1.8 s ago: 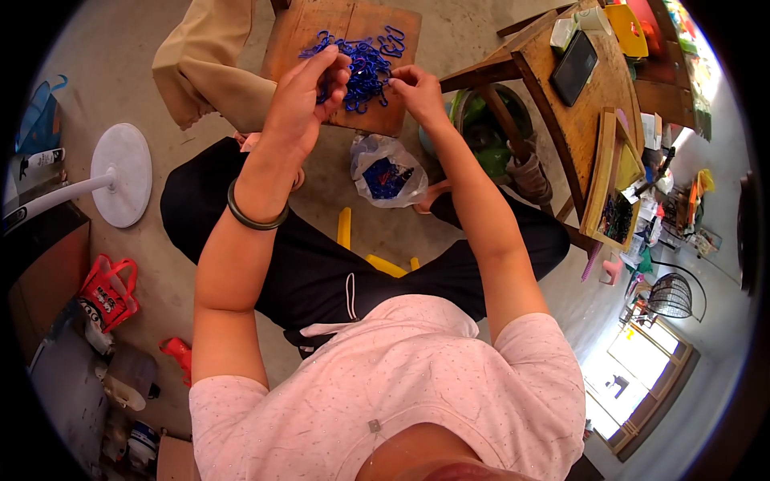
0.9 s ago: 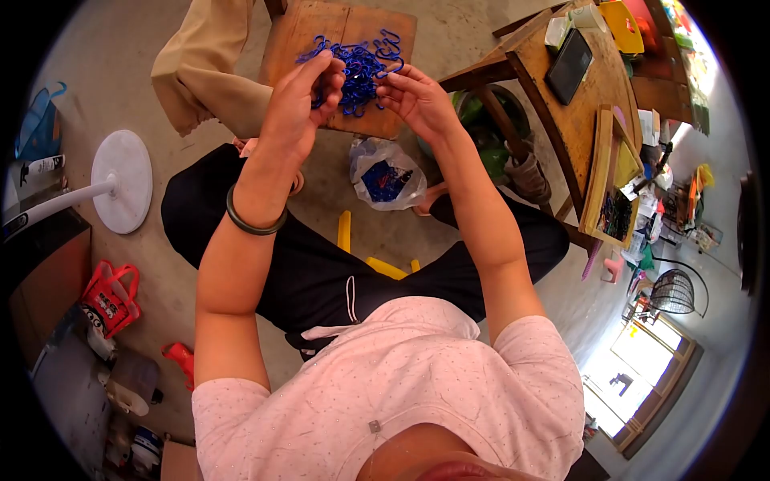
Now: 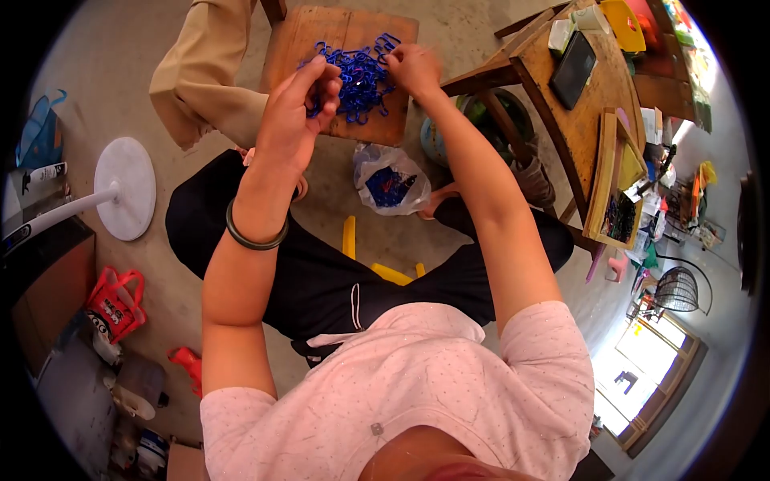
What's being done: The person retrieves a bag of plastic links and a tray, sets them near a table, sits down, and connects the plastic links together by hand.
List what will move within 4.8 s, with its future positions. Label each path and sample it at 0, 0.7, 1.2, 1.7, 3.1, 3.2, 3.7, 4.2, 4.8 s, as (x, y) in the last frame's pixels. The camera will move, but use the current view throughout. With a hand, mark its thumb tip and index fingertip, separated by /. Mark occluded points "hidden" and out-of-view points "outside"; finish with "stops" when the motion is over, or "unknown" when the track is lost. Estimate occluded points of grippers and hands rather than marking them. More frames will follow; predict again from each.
blue plastic S-shaped link: hidden (377, 76) (379, 63) (387, 81) (381, 85) (385, 84) (391, 90) (397, 56) (384, 56)
right hand: (390, 57)/(394, 56) (380, 76)/(385, 75) (383, 62)/(383, 63) (389, 84)/(387, 83) (388, 80)/(379, 86) (390, 80)/(378, 87) (395, 83)/(378, 89) (403, 48)/(400, 52) (391, 57)/(389, 58)

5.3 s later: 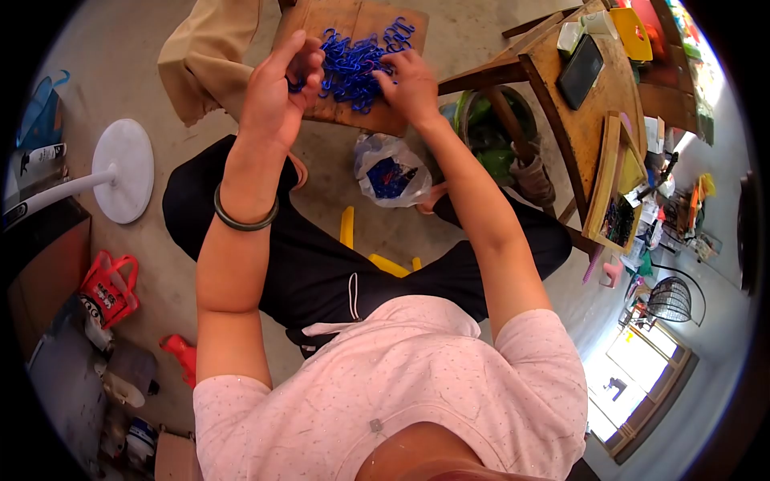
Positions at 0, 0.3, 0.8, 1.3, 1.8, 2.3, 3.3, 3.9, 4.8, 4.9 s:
small bunch of blue plastic links: (296, 83) (295, 84) (293, 86) (276, 81) (282, 82) (287, 84) (297, 88) (306, 90) stops
blue plastic S-shaped link: hidden hidden hidden hidden hidden hidden (378, 83) (394, 74) (387, 86) (386, 88)
left hand: (298, 37)/(315, 46) (296, 36)/(314, 47) (295, 38)/(312, 47) (276, 34)/(292, 40) unknown
right hand: (374, 78)/(387, 61) (358, 84)/(372, 65) (390, 78)/(395, 67) (379, 84)/(385, 73) (391, 87)/(397, 83) (372, 85)/(382, 82) (386, 79)/(394, 82) (400, 77)/(388, 82) unknown

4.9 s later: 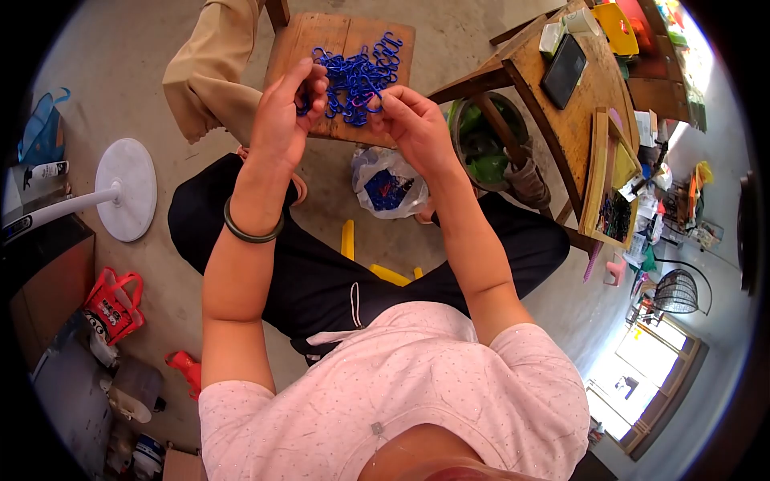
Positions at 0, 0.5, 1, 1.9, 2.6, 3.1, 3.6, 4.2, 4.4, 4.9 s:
small bunch of blue plastic links: (302, 105) (304, 106) (310, 108) hidden (310, 108) (315, 108) (342, 107) (343, 105) (296, 90) (276, 91)
blue plastic S-shaped link: (374, 101) (379, 107) (387, 135) (398, 144) (387, 151) (387, 143) (394, 126) (373, 101) hidden hidden
right hand: (389, 98)/(378, 103) (390, 105)/(378, 113) (392, 139)/(386, 153) (400, 150)/(392, 165) (402, 151)/(391, 164) (405, 143)/(394, 153) (404, 132)/(397, 133) (386, 114)/(381, 115) (400, 99)/(396, 101) (341, 86)/(346, 85)

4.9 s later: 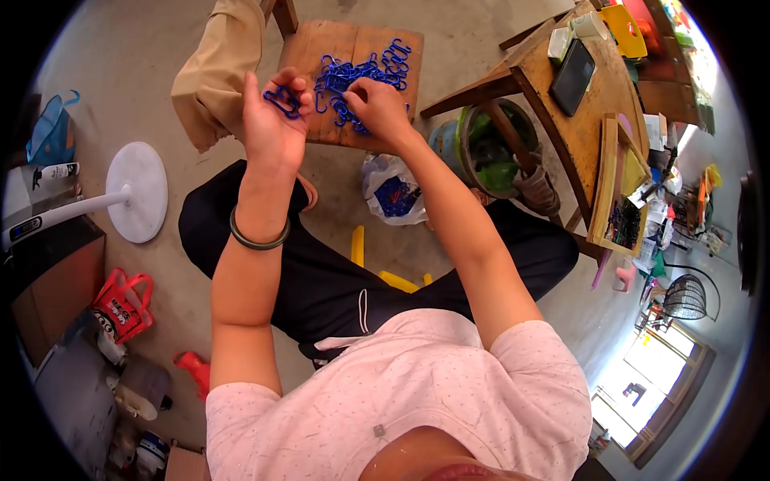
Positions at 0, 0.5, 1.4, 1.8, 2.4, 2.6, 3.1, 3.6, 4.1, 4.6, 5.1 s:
small bunch of blue plastic links: (284, 102) (265, 106) (280, 106) (284, 107) (291, 108) (293, 110) (300, 112) (306, 114) (310, 114) (337, 128) (350, 135)
blue plastic S-shaped link: hidden hidden hidden hidden (368, 107) (380, 110) (383, 112) (406, 132) (410, 139) (386, 129) (381, 128)
left hand: (252, 75)/(292, 73) (234, 82)/(272, 78) (255, 78)/(289, 76) (261, 78)/(294, 79) (275, 75)/(302, 80) (278, 75)/(303, 81) (289, 75)/(309, 83) (298, 76)/(316, 85) (303, 77)/(322, 88) (338, 89)/(353, 104) (366, 100)/(373, 118)
right hand: (349, 94)/(355, 94) (365, 95)/(369, 87) (362, 95)/(367, 90) (386, 96)/(387, 96) (373, 94)/(372, 94) (384, 106)/(382, 108) (386, 116)/(378, 115) (409, 142)/(391, 141) (412, 147)/(395, 144) (397, 139)/(387, 137) (393, 146)/(397, 138)

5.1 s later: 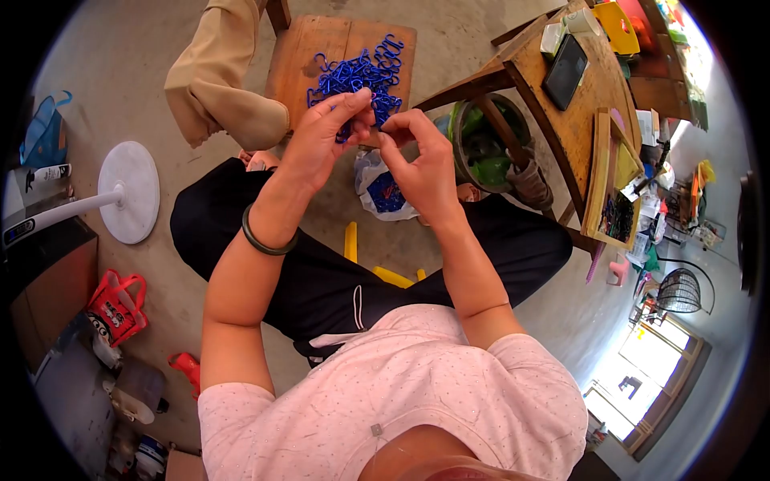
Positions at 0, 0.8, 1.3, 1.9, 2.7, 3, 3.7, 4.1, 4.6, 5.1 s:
small bunch of blue plastic links: (344, 127) (344, 130) (340, 127) (301, 103) (294, 102) (294, 101) (293, 104) (296, 104) (322, 122) (336, 128)
blue plastic S-shaped link: hidden hidden hidden hidden hidden (345, 77) (362, 81) (368, 86) (373, 91) (378, 98)
left hand: (360, 92)/(367, 110) (364, 97)/(365, 112) (359, 96)/(361, 108) (293, 77)/(307, 79) (283, 72)/(301, 76) (285, 72)/(302, 75) (284, 72)/(300, 78) (287, 74)/(303, 79) (334, 87)/(337, 96) (360, 102)/(358, 108)
right hand: (387, 138)/(391, 130) (386, 139)/(390, 130) (391, 136)/(398, 110) (410, 97)/(410, 88) (352, 86)/(363, 83) (346, 74)/(356, 78) (363, 75)/(366, 82) (371, 79)/(371, 81) (383, 88)/(378, 90) (398, 91)/(387, 93)

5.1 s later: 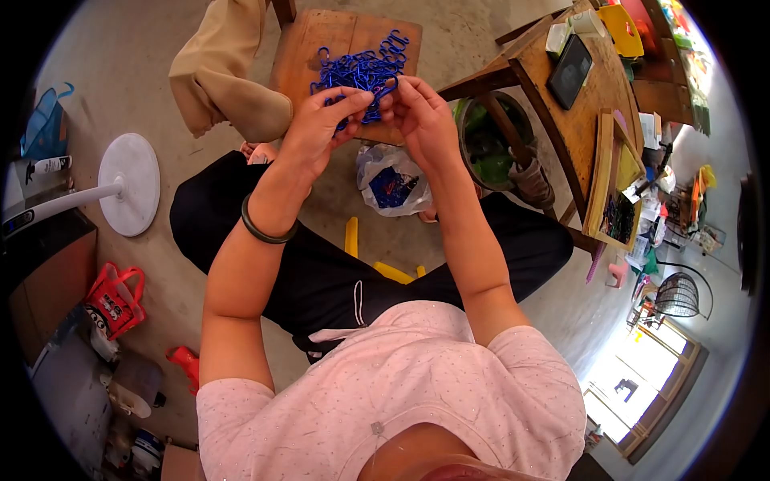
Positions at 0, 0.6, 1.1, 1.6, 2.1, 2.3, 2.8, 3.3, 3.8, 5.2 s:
small bunch of blue plastic links: (340, 120) (345, 121) (341, 119) (301, 97) (297, 96) (296, 95) (298, 97) stops
blue plastic S-shaped link: (384, 91) (378, 109) (370, 96) hidden hidden hidden hidden hidden hidden hidden
blue plastic S-shaped link: hidden hidden hidden hidden hidden hidden hidden hidden (370, 76) (355, 79)
left hand: (366, 94)/(364, 100) (365, 90)/(369, 99) (359, 87)/(365, 91) (293, 62)/(311, 70) (291, 63)/(306, 70) (290, 63)/(305, 69) (291, 64)/(307, 71) (295, 64)/(310, 71) (291, 63)/(307, 71) (299, 64)/(311, 71)
right hand: (404, 85)/(393, 87) (396, 116)/(391, 99) (398, 108)/(394, 108) (376, 68)/(383, 67) (352, 74)/(353, 65) (353, 71)/(353, 64) (376, 80)/(375, 77) (377, 68)/(377, 65) (373, 74)/(374, 71) (367, 75)/(361, 74)

